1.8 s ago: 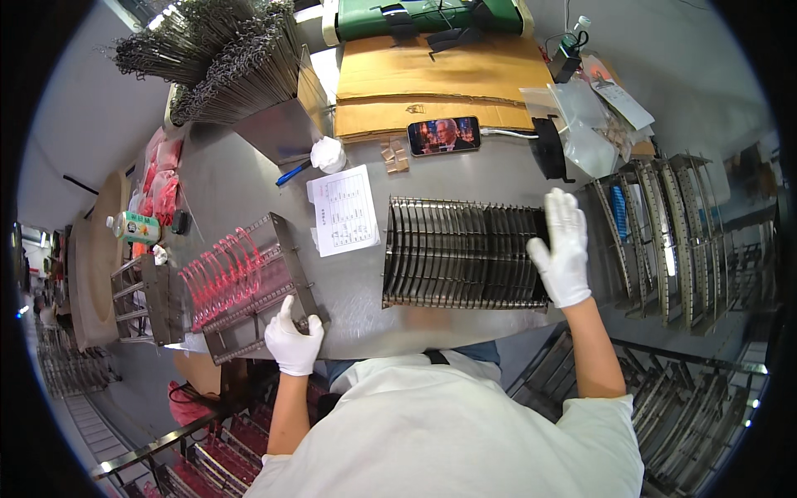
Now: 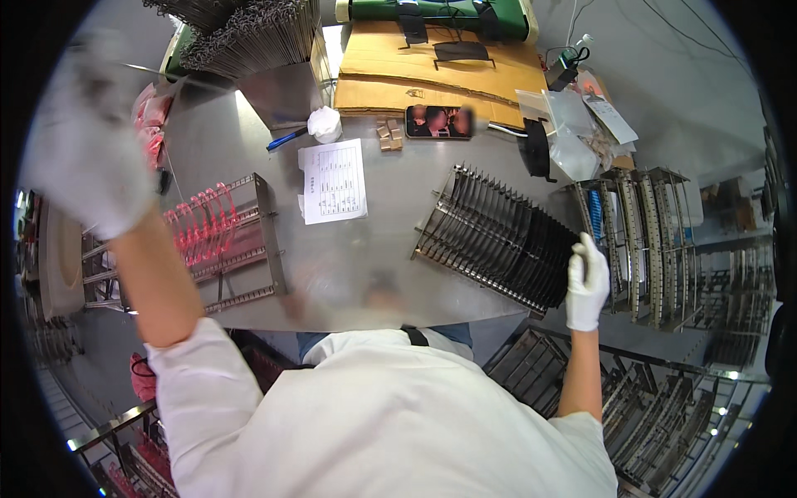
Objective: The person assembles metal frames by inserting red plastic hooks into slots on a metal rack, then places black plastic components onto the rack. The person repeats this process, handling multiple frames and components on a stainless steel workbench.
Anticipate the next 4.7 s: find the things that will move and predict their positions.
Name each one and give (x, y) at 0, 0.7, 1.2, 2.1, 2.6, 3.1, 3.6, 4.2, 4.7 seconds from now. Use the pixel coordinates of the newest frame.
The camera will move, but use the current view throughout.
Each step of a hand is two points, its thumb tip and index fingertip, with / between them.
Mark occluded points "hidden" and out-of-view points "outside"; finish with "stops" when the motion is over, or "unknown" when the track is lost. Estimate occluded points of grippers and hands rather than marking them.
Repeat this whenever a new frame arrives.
metal rack of black lenses: (501, 240) (495, 236) (495, 243) (491, 244) (480, 247) stops
thin metal rod: hidden (346, 193) (370, 202) (472, 264) hidden hidden hidden hidden hidden
right hand: (575, 262)/(583, 239) (455, 243)/(445, 202) (456, 243)/(446, 202) (528, 287)/(533, 248) (533, 301)/(535, 259) (457, 232)/(444, 187) stops

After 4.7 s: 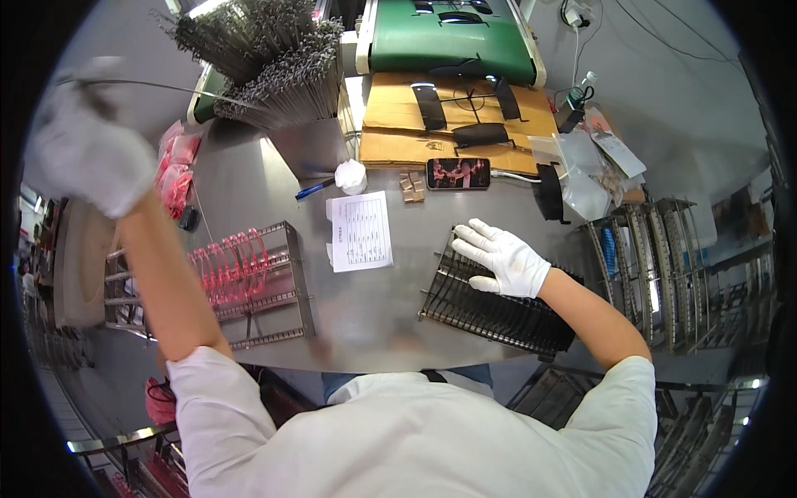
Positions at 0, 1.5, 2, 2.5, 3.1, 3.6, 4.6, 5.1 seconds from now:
thin metal rod: (168, 87) (377, 217) (387, 222) (444, 242) (486, 250) (493, 252) hidden hidden
small brown clip: hidden hidden hidden hidden hidden hidden (408, 184) (430, 206)
left hand: (78, 86)/(87, 69) (388, 216)/(391, 217) (374, 207)/(383, 209) (383, 219)/(390, 218) (439, 242)/(421, 226) (443, 252)/(434, 246) (407, 201)/(406, 192) (430, 217)/(434, 209)
right hand: (473, 281)/(460, 242) (466, 282)/(449, 243) (462, 280)/(447, 241) (534, 293)/(528, 253) (536, 288)/(530, 249) (540, 285)/(533, 250) (525, 336)/(515, 320) (533, 335)/(528, 321)

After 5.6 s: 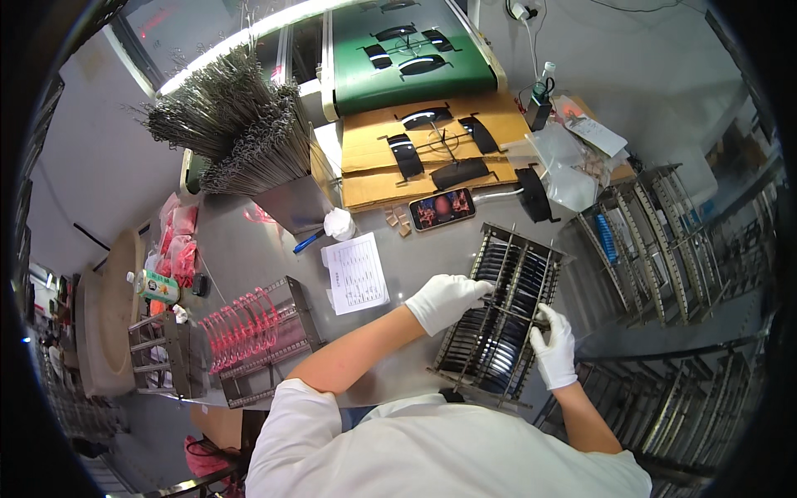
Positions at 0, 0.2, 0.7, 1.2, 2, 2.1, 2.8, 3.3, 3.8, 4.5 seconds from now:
metal rack of black lenses: (501, 312) (500, 314) (510, 287) (520, 194) (680, 36) outside hidden hidden hidden hidden
small brown clip: (489, 296) (485, 297) (479, 275) (449, 148) hidden hidden hidden hidden hidden hidden
empty metal rack: hidden hidden hidden hidden hidden hidden (741, 247) (682, 278) (510, 299) (475, 317)
left hand: (483, 302)/(486, 291) (483, 305)/(486, 295) (473, 385)/(492, 358) (444, 342)/(462, 316) unknown
right hand: (535, 333)/(542, 307) (526, 330)/(530, 308) (529, 285)/(531, 278) unknown

